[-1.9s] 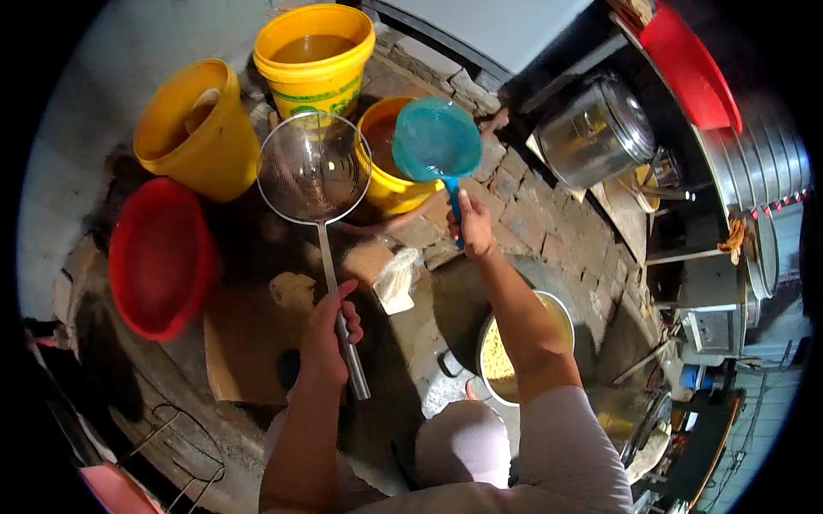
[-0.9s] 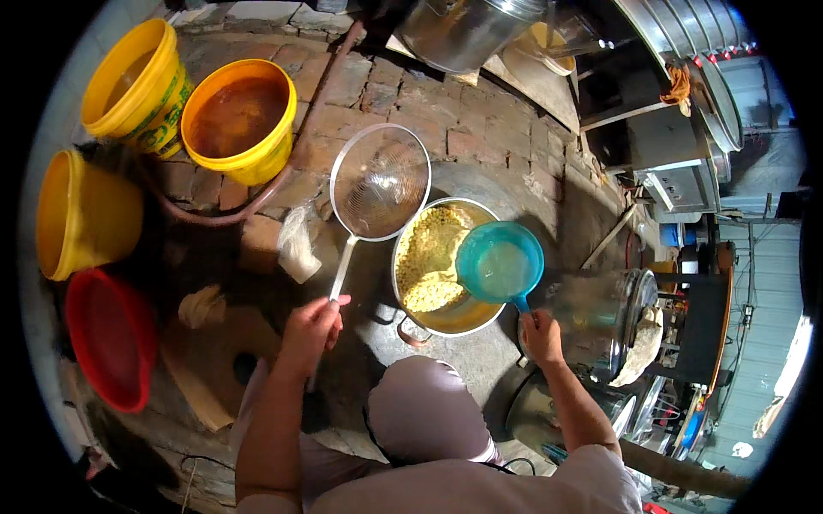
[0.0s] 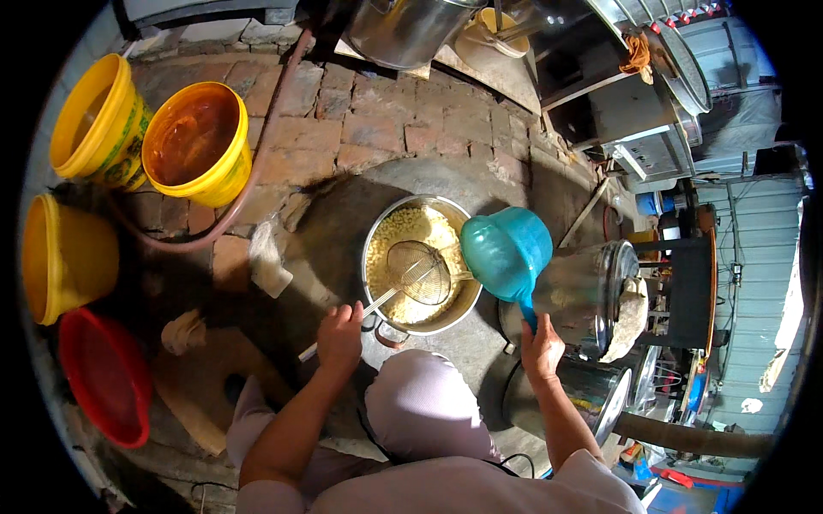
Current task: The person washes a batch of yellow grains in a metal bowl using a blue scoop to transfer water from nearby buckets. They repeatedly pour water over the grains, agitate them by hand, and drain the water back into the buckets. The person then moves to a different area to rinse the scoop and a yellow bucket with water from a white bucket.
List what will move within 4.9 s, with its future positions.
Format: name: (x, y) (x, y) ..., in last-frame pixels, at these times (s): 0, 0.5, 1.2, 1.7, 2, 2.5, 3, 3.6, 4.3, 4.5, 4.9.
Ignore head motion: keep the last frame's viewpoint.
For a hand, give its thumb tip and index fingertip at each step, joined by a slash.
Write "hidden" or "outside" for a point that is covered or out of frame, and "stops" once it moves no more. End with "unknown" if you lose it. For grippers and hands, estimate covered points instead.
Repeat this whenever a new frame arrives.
blue plastic scoop: (507, 253) (522, 193) (201, 106) (194, 138) (185, 132) (220, 118) (441, 240) (507, 257) (500, 248) (391, 222) (245, 281)
long-handled wire strainer: (418, 272) (431, 253) (88, 262) (83, 282) (91, 276) (123, 228) (274, 174) (361, 204) (365, 206) (362, 179) (319, 191)
left hand: (355, 321)/(358, 305) (357, 331)/(361, 318) (161, 346)/(166, 327) (156, 363)/(159, 344) (165, 359)/(170, 339) (188, 330)/(194, 313) (281, 314)/(287, 300) (331, 323)/(337, 315) (345, 326)/(341, 310) (356, 326)/(350, 309) (309, 313)/(313, 305)
right hand: (529, 322)/(537, 319) (533, 261)/(530, 266) (234, 132)/(239, 124) (219, 149)/(225, 155) (219, 146)/(221, 162) (292, 155)/(294, 182) (492, 293)/(492, 306) (531, 315)/(540, 310) (502, 322)/(512, 316) (425, 318)/(430, 300) (434, 267)/(443, 252)

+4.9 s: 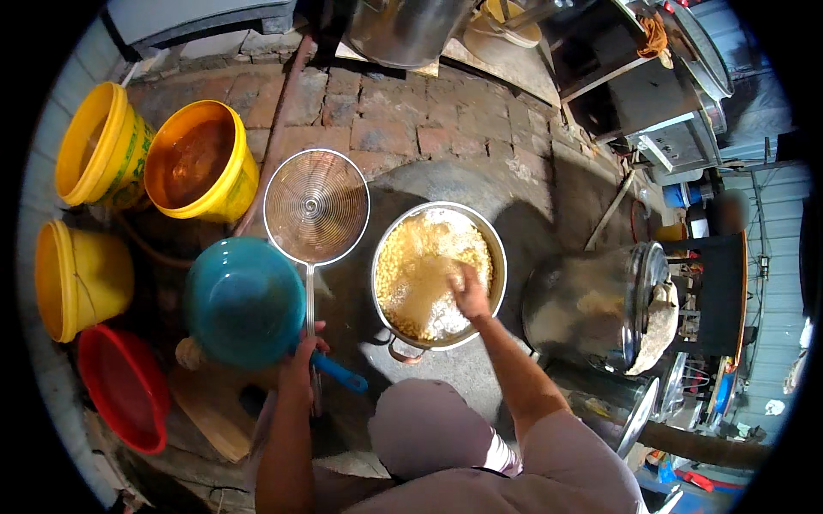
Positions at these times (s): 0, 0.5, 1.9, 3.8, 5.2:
blue plastic scoop: (246, 303) (246, 322) (249, 350) (257, 354) (267, 366)
long-handled wire strainer: (316, 207) (305, 233) (289, 263) (296, 270) (303, 290)
left hand: (311, 336)/(317, 325) (296, 350)/(309, 342) (297, 372)/(309, 362) (305, 370)/(311, 363) (317, 380)/(326, 377)
right hand: (449, 278)/(458, 262) (423, 271)/(412, 261) (436, 310)/(422, 309) (421, 285)/(422, 280) (489, 303)/(485, 293)

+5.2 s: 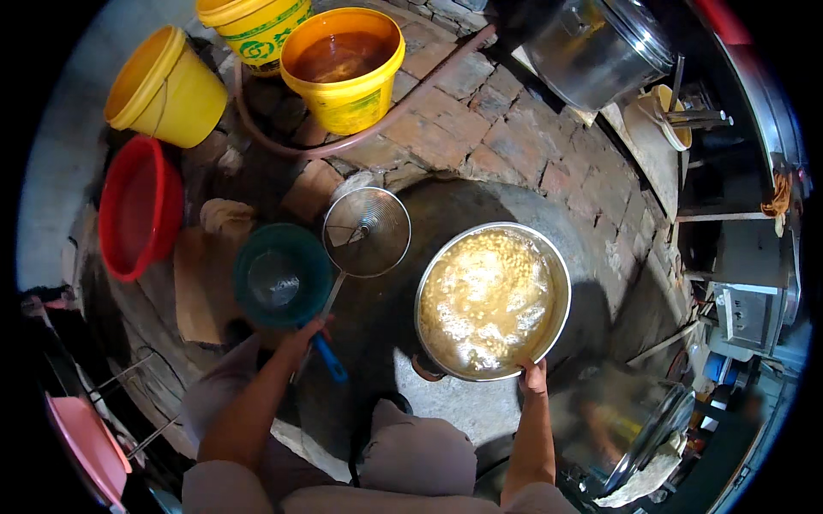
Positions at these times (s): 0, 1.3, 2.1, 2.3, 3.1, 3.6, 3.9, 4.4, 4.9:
blue plastic scoop: (282, 276) (289, 286) (295, 285) (297, 285) (304, 286) stops
long-handled wire strainer: (366, 233) (372, 258) (374, 259) (374, 259) (377, 255) stops
metal bowl of yellow grains: (494, 302) (465, 330) (466, 328) (468, 328) (473, 325) (473, 325) (469, 325) (469, 323) (464, 320)
left hand: (319, 321)/(329, 325) (312, 337)/(313, 330) (317, 335)/(319, 325) (319, 335)/(321, 325) (326, 339)/(326, 323) stops
right hand: (521, 361)/(523, 349) (502, 386)/(502, 375) (505, 386)/(505, 378) (506, 390)/(508, 382) (513, 399)/(515, 387) (508, 402)/(518, 384) (507, 394)/(515, 380) (511, 388)/(514, 379) (510, 384)/(509, 380)

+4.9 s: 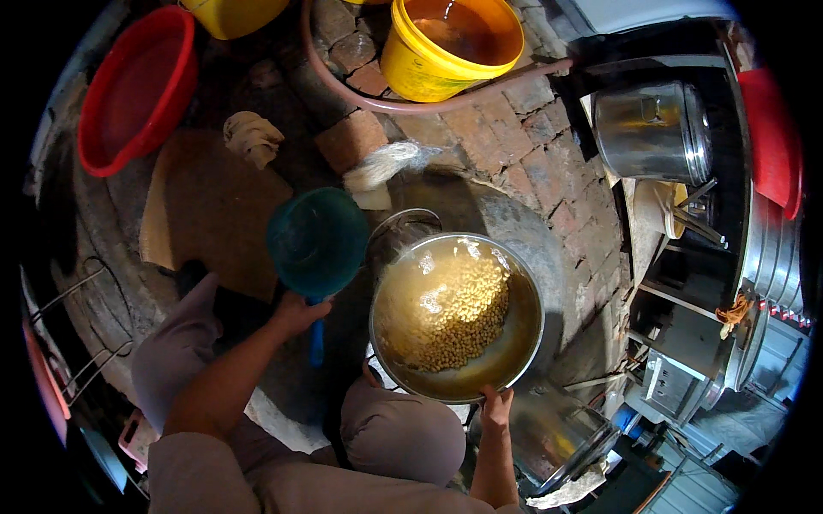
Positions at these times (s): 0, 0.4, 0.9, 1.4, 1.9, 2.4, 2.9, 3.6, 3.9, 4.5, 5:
metal bowl of yellow grains: (457, 317) (459, 317) (460, 315) (461, 314) (461, 311) (463, 309) (464, 305) (461, 297) (460, 297) (461, 295) (460, 301)
right hand: (486, 386)/(486, 382) (487, 384)/(491, 377) (492, 383)/(494, 375) (499, 379)/(499, 373) (499, 378)/(504, 365) (500, 373)/(512, 355) (503, 366)/(516, 345) (507, 347)/(527, 329) (505, 348)/(531, 328) (508, 346)/(539, 327) (509, 357)/(518, 337)

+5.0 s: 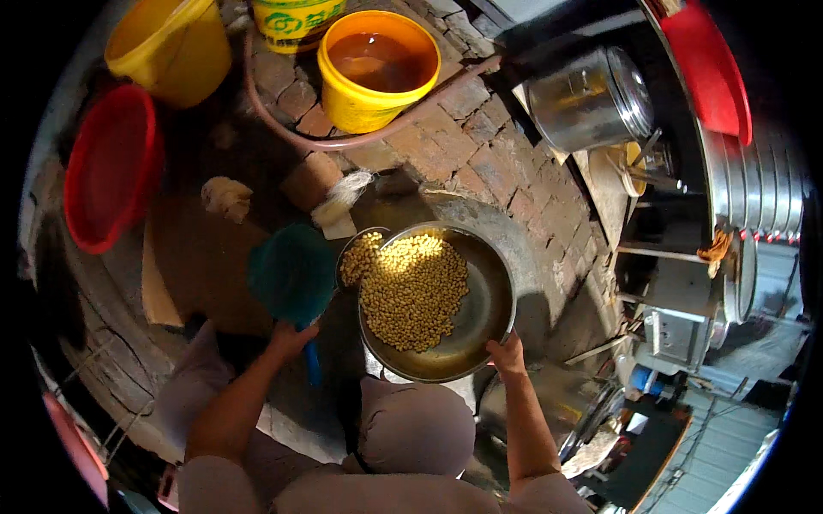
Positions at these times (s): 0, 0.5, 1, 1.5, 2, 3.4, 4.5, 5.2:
blue plastic scoop: (293, 274) (265, 262) (413, 259) (434, 242) (373, 184) (384, 59) (386, 36) (497, 241)
long-handled wire strainer: (364, 257) (357, 226) (483, 287) (505, 280) (485, 163) hidden hidden hidden
metal bowl of yellow grains: (437, 302) (449, 303) (451, 295) (454, 297) (460, 305) stops
left hand: (315, 328)/(310, 317) (300, 321)/(301, 317) (393, 327)/(383, 305) (417, 304)/(416, 293) (402, 256)/(404, 253) (138, 216)/(136, 198) (381, 279)/(379, 255) (380, 264)/(377, 241)
right hand: (488, 340)/(494, 322) (480, 359)/(480, 352) (476, 343)/(475, 339) (489, 347)/(497, 341) (405, 308)/(409, 281) (395, 86)/(400, 87) (413, 74)/(405, 93) (517, 312)/(508, 326)

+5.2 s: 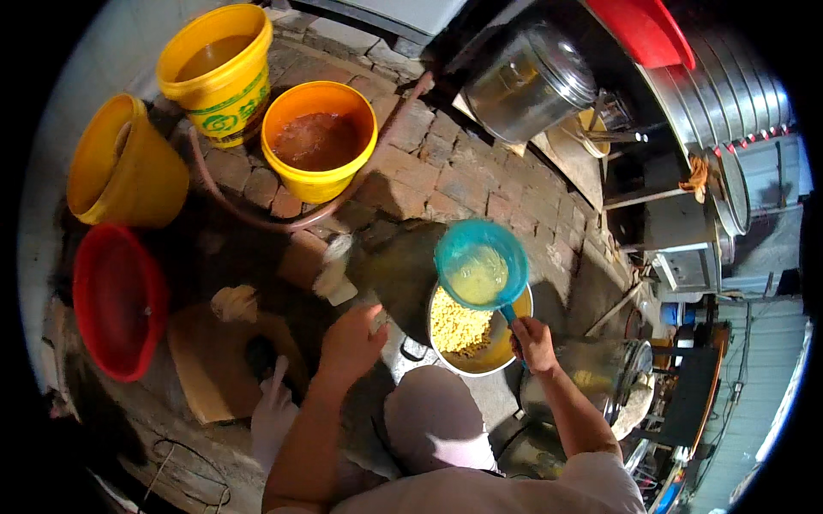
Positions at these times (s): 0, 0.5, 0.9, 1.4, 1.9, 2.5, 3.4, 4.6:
blue plastic scoop: (481, 265) (538, 324) (544, 320) (425, 134) (314, 137) (311, 133) (460, 209) (547, 333)
left hand: (385, 329)/(376, 308) (395, 326)/(388, 309) (391, 319)/(385, 297) (382, 318)/(372, 293) (370, 340)/(362, 317) (378, 343)/(369, 320) (380, 324)/(373, 302) (395, 320)/(390, 300)
right hand: (517, 321)/(513, 334) (549, 370)/(557, 372) (546, 378)/(555, 377) (466, 225)/(469, 202) (323, 155)/(329, 151) (338, 138)/(340, 156) (504, 274)/(495, 291) (542, 392)/(551, 389)

